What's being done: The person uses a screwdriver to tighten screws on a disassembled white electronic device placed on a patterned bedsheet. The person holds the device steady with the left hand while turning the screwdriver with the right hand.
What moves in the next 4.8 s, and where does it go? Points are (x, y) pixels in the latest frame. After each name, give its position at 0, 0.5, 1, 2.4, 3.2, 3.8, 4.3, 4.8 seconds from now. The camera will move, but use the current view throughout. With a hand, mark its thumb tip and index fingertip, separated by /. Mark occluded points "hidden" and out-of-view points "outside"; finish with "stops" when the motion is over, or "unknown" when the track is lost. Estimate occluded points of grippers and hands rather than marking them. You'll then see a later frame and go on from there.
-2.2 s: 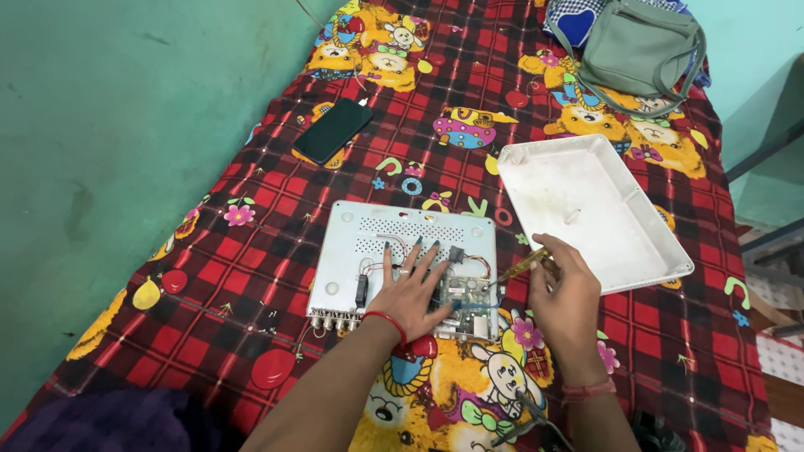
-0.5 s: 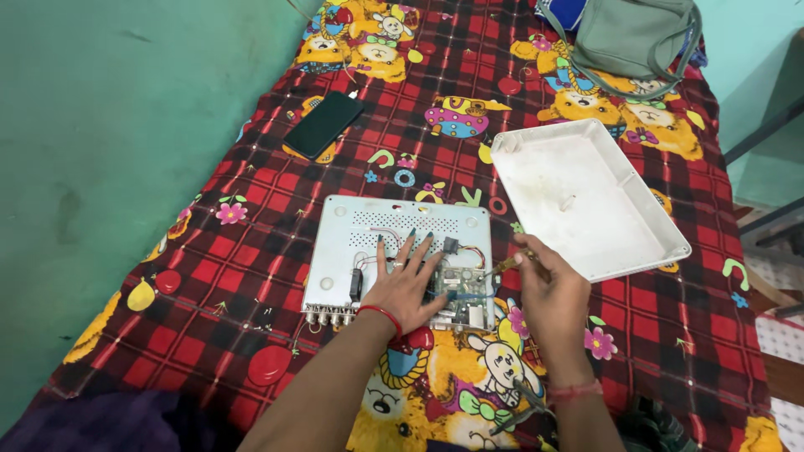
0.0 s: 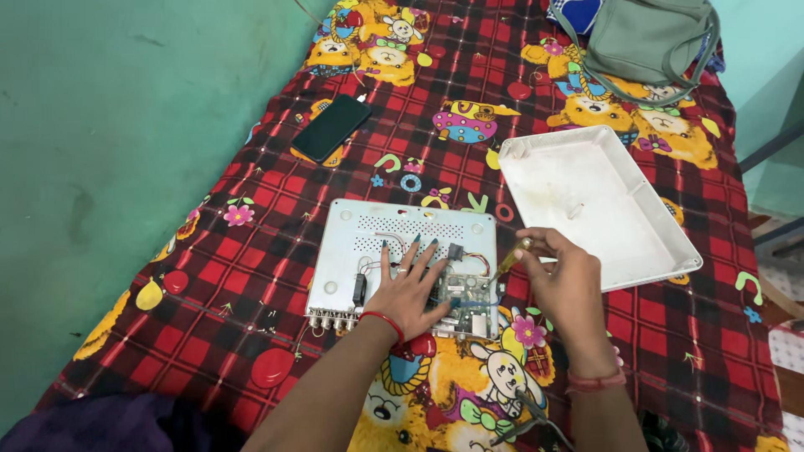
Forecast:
right hand: (519, 253)/(521, 232) (513, 249)/(517, 237) (523, 247)/(523, 231) (531, 247)/(531, 232) (522, 255)/(526, 242) (537, 250)/(540, 237) (532, 254)/(535, 241) (527, 256)/(529, 245)

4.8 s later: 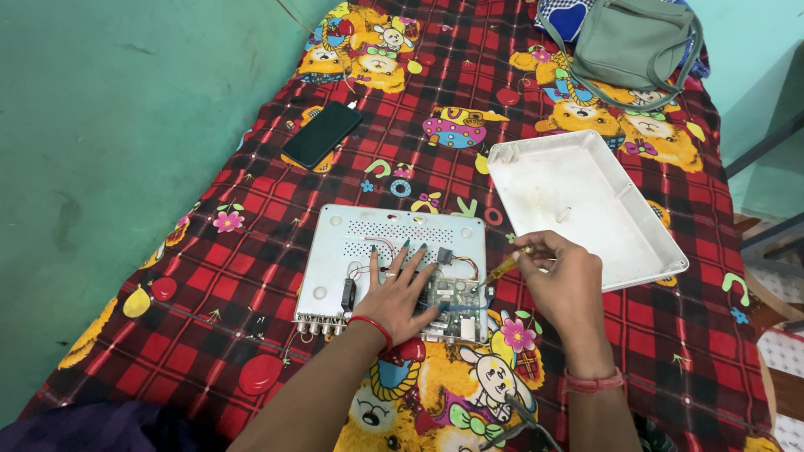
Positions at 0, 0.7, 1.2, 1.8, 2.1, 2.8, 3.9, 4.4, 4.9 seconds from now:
yellow-handled screwdriver: (504, 266) (503, 265) (500, 264) (504, 267) (504, 266) (503, 263) (503, 264) (512, 242) (504, 261)
right hand: (518, 255)/(520, 243) (518, 254)/(521, 242) (512, 253)/(518, 240) (518, 257)/(525, 246) (517, 258)/(517, 243) (518, 249)/(519, 230) (513, 247)/(517, 234) (504, 257)/(490, 256) (479, 294)/(487, 281)

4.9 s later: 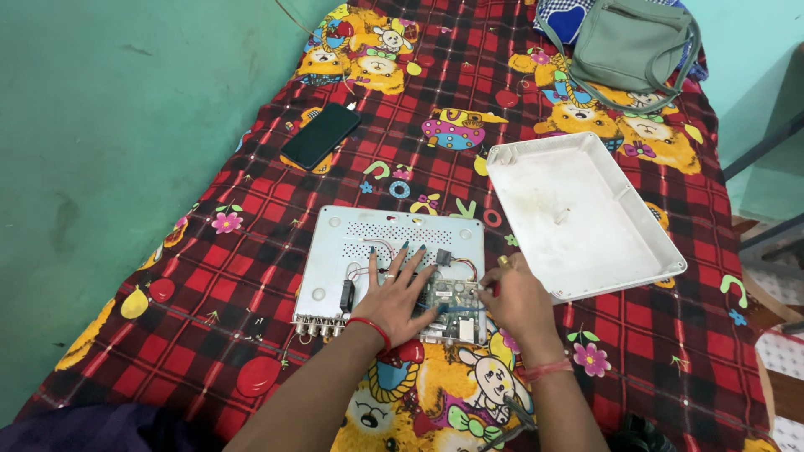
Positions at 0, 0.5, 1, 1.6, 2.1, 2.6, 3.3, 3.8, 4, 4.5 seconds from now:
yellow-handled screwdriver: (504, 262) (499, 265) (507, 259) (524, 266) (493, 270) (419, 319) (365, 333) (514, 290) (520, 271) (499, 294)
left hand: (437, 310)/(430, 266) (438, 310)/(430, 267) (438, 309)/(430, 266) (438, 307)/(430, 264) (439, 308)/(431, 264) (414, 278)/(409, 238) (376, 298)/(365, 256) (421, 309)/(414, 260) (435, 314)/(429, 267) (436, 314)/(433, 270)
right hand: (479, 295)/(486, 282) (479, 294)/(482, 289) (486, 283)/(490, 279) (489, 273)/(489, 267) (460, 293)/(461, 282) (403, 358)/(404, 347) (355, 359)/(351, 350) (538, 260)/(541, 252) (539, 258)/(545, 249) (505, 278)/(511, 267)

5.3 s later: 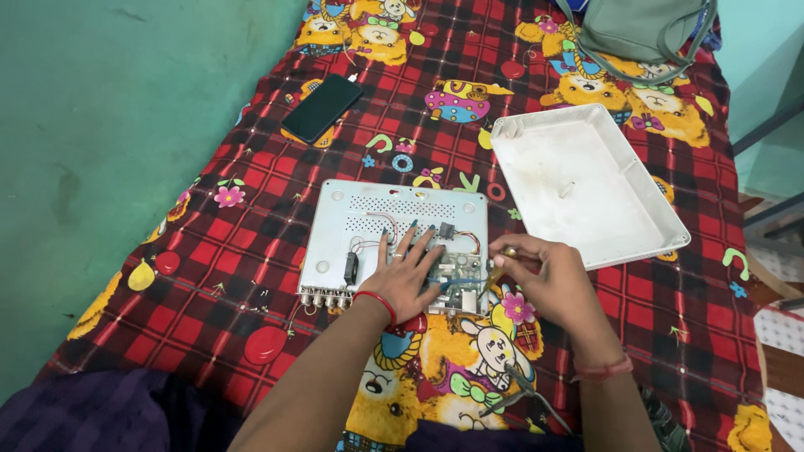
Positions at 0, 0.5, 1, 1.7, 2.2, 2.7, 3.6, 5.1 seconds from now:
right hand: (499, 260)/(496, 248) (498, 262)/(487, 254) (497, 228)/(502, 264) (482, 239)/(501, 273) (503, 241)/(507, 253) (496, 260)/(507, 263) (505, 291)/(497, 284) (503, 223)/(505, 262)

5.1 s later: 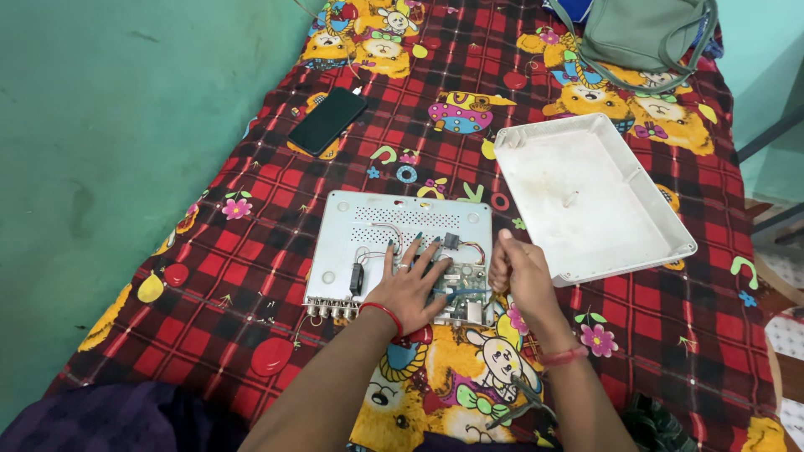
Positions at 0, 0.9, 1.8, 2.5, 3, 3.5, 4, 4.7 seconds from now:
yellow-handled screwdriver: (495, 295) (513, 295) (519, 292) (515, 290) (518, 290) (499, 294) (504, 288) (503, 282)
right hand: (507, 232)/(510, 271) (545, 253)/(523, 280) (520, 277)/(535, 280) (512, 273)/(526, 276) (542, 264)/(520, 275) (529, 247)/(524, 280) (528, 243)/(508, 255) (519, 242)/(508, 266)

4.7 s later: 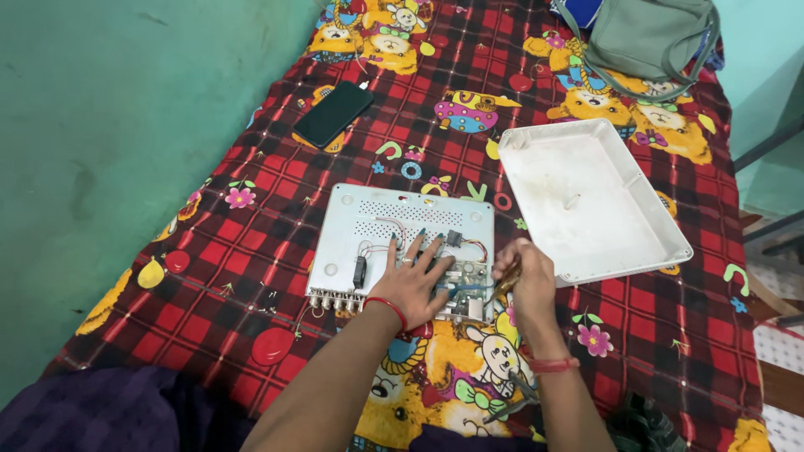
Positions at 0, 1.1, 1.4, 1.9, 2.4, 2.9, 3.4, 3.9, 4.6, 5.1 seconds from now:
yellow-handled screwdriver: (506, 280) (504, 282) (495, 290) (495, 293) (503, 297) (494, 296) (494, 294) (496, 293) (499, 291) (497, 280)
right hand: (525, 241)/(513, 265) (513, 244)/(511, 284) (515, 241)/(497, 262) (512, 253)/(512, 265) (518, 274)/(520, 281) (505, 277)/(508, 279) (498, 254)/(512, 258) (507, 275)/(513, 269) (504, 259)/(510, 264) (496, 260)/(487, 256)

